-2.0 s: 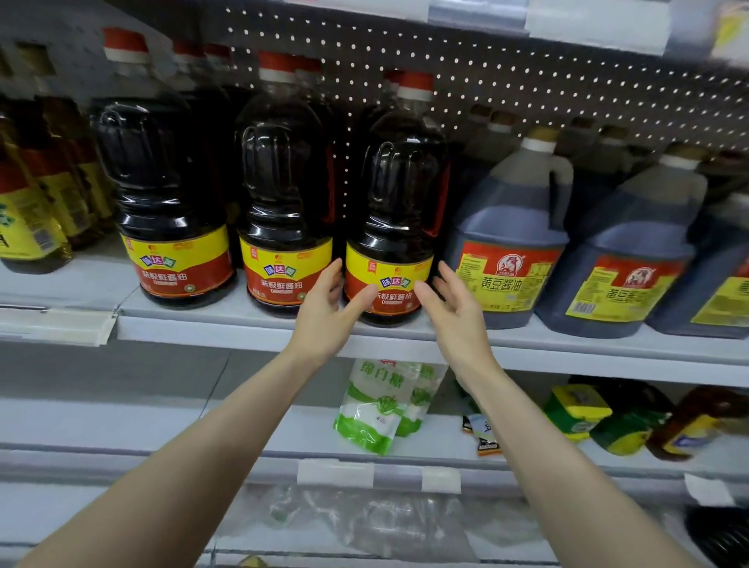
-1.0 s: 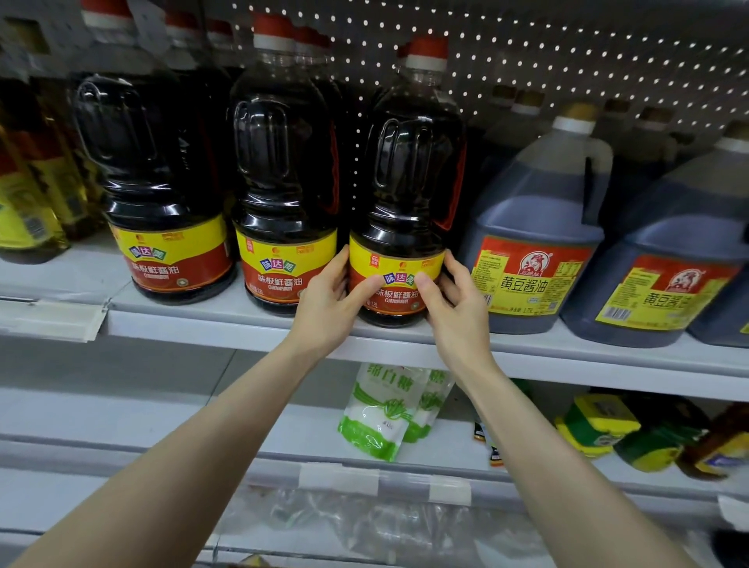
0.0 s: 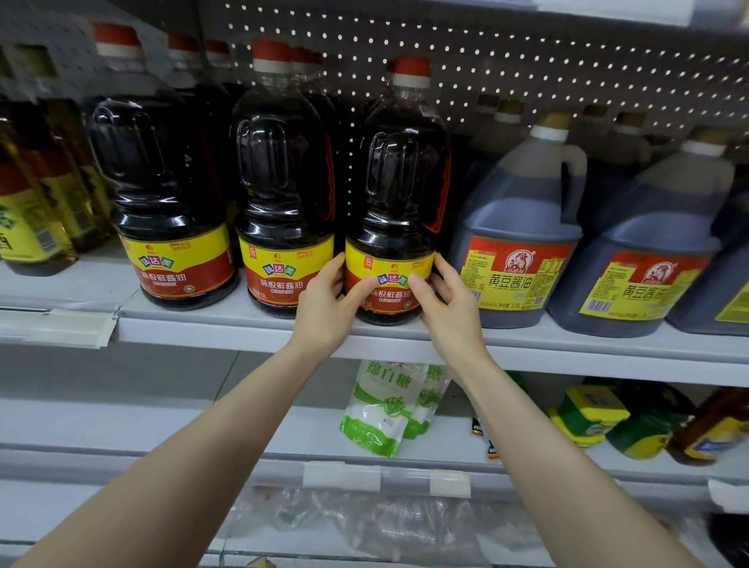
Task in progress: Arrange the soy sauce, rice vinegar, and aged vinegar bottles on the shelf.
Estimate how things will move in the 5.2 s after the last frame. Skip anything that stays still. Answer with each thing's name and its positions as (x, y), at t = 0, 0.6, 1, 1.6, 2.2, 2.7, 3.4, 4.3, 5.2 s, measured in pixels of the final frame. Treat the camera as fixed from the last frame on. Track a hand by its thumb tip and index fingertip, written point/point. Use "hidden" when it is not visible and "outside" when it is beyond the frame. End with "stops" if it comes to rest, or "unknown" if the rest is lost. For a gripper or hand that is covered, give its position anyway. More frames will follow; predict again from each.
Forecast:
soy sauce jug with side handle: (522, 227) (522, 227) (526, 226) (515, 220) (512, 217) stops
soy sauce jug with side handle: (651, 239) (651, 239) (651, 239) (651, 239) (651, 239) (651, 239) (651, 239) (646, 236) (628, 228)
left hand: (373, 278)/(360, 250) (477, 297)/(447, 272) (503, 287)/(470, 253) (487, 283)/(458, 253) (485, 278)/(459, 250) (484, 278)/(462, 249) (487, 283)/(455, 258) (653, 300)/(567, 263) (604, 293)/(570, 265)
right hand: (409, 278)/(426, 248) (542, 294)/(560, 277) (533, 275)/(539, 254) (524, 277)/(537, 250) (520, 274)/(532, 247) (519, 273)/(533, 249) (545, 291)/(557, 262) (665, 294)/(665, 267) (647, 285)/(641, 261)

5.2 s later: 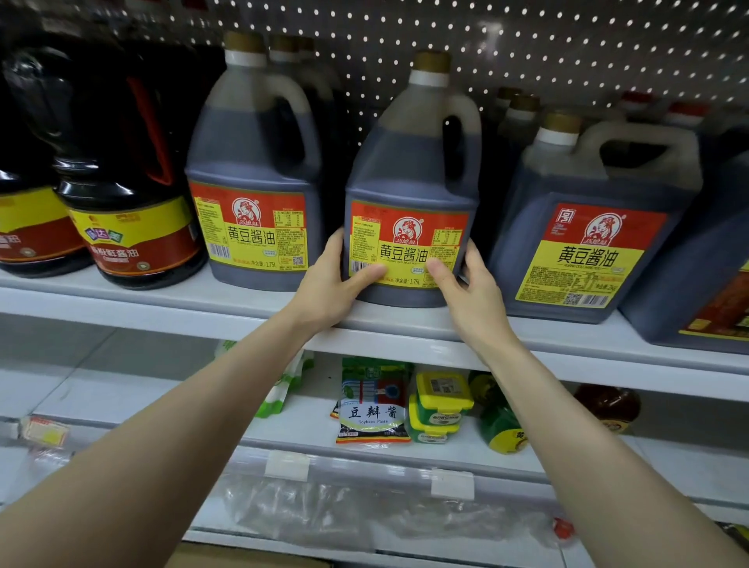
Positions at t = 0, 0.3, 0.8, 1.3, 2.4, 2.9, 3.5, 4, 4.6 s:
square soy sauce jug with top handle: (592, 220) (592, 220) (592, 220) (592, 220) (592, 220) (576, 222) (562, 219) stops
left hand: (383, 263)/(366, 232) (384, 260)/(366, 229) (385, 259)/(366, 226) (385, 259)/(366, 226) (526, 282)/(479, 243) (587, 275)/(498, 233) (533, 274)/(498, 239) (531, 272)/(497, 237) (531, 271)/(493, 235)
right hand: (429, 255)/(446, 229) (429, 254)/(446, 229) (430, 252)/(450, 230) (431, 252)/(451, 227) (608, 288)/(628, 266) (619, 280)/(622, 250) (597, 274)/(613, 249) stops

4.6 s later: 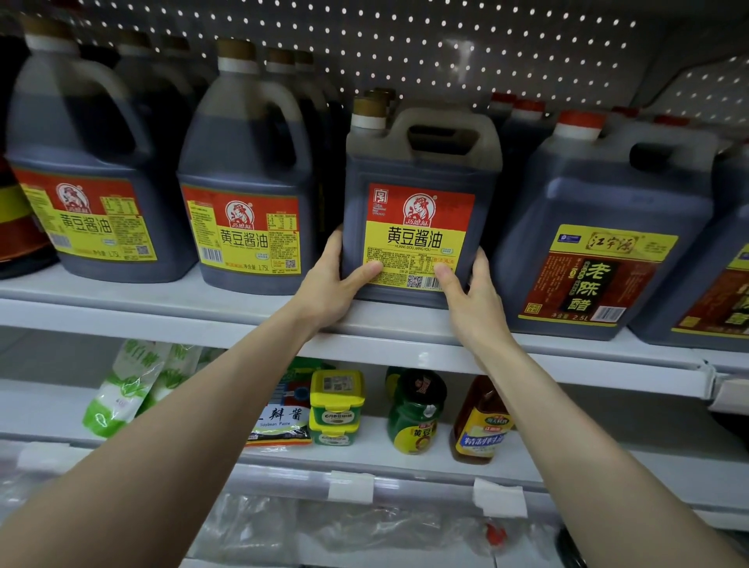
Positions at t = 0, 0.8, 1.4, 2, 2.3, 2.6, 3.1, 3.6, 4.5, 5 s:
aged vinegar jug with red cap: (604, 232) (604, 232) (604, 232) (563, 232) (552, 228) (548, 225) (550, 219) (551, 217) (559, 216) (563, 217)
left hand: (379, 259)/(355, 227) (379, 259)/(355, 226) (428, 269)/(398, 251) (587, 288)/(498, 243) (570, 284)/(514, 241) (555, 285)/(509, 240) (549, 278)/(509, 238) (545, 270)/(503, 237) stops
right hand: (440, 259)/(466, 239) (438, 259)/(464, 238) (526, 293)/(533, 268) (636, 290)/(662, 266) (624, 277)/(628, 256) (610, 279)/(623, 258) (601, 273)/(615, 254) (595, 267)/(609, 249) stops

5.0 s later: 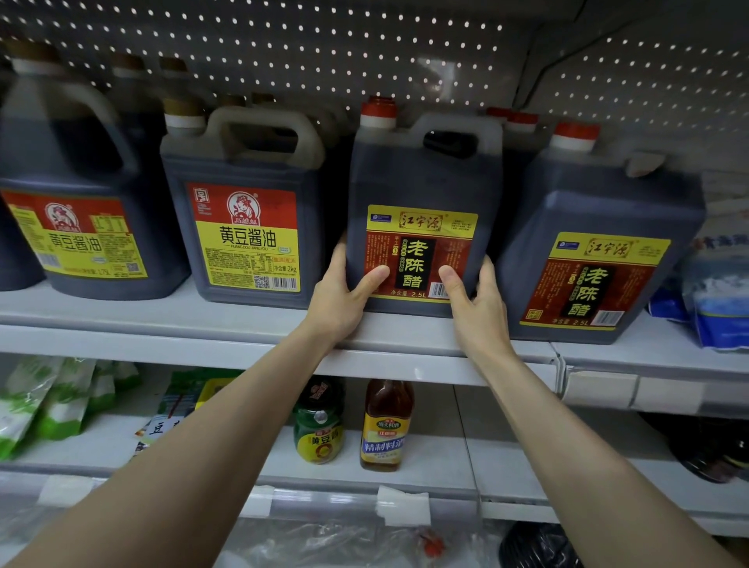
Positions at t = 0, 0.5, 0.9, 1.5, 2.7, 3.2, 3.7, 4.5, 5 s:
aged vinegar jug with red cap: (604, 240) (604, 240) (604, 240) (604, 240) (590, 230) (583, 226) stops
left hand: (386, 263)/(363, 236) (387, 265)/(361, 237) (373, 273)/(347, 249) (543, 294)/(492, 254) (555, 276)/(519, 245) (550, 270)/(515, 245) (550, 267)/(514, 247) stops
right hand: (445, 262)/(476, 246) (444, 261)/(473, 245) (467, 284)/(494, 250) (648, 293)/(677, 265) (607, 268)/(607, 245) (599, 262)/(600, 249) (607, 259)/(597, 246) (622, 258)/(593, 253) (620, 260)/(591, 253)

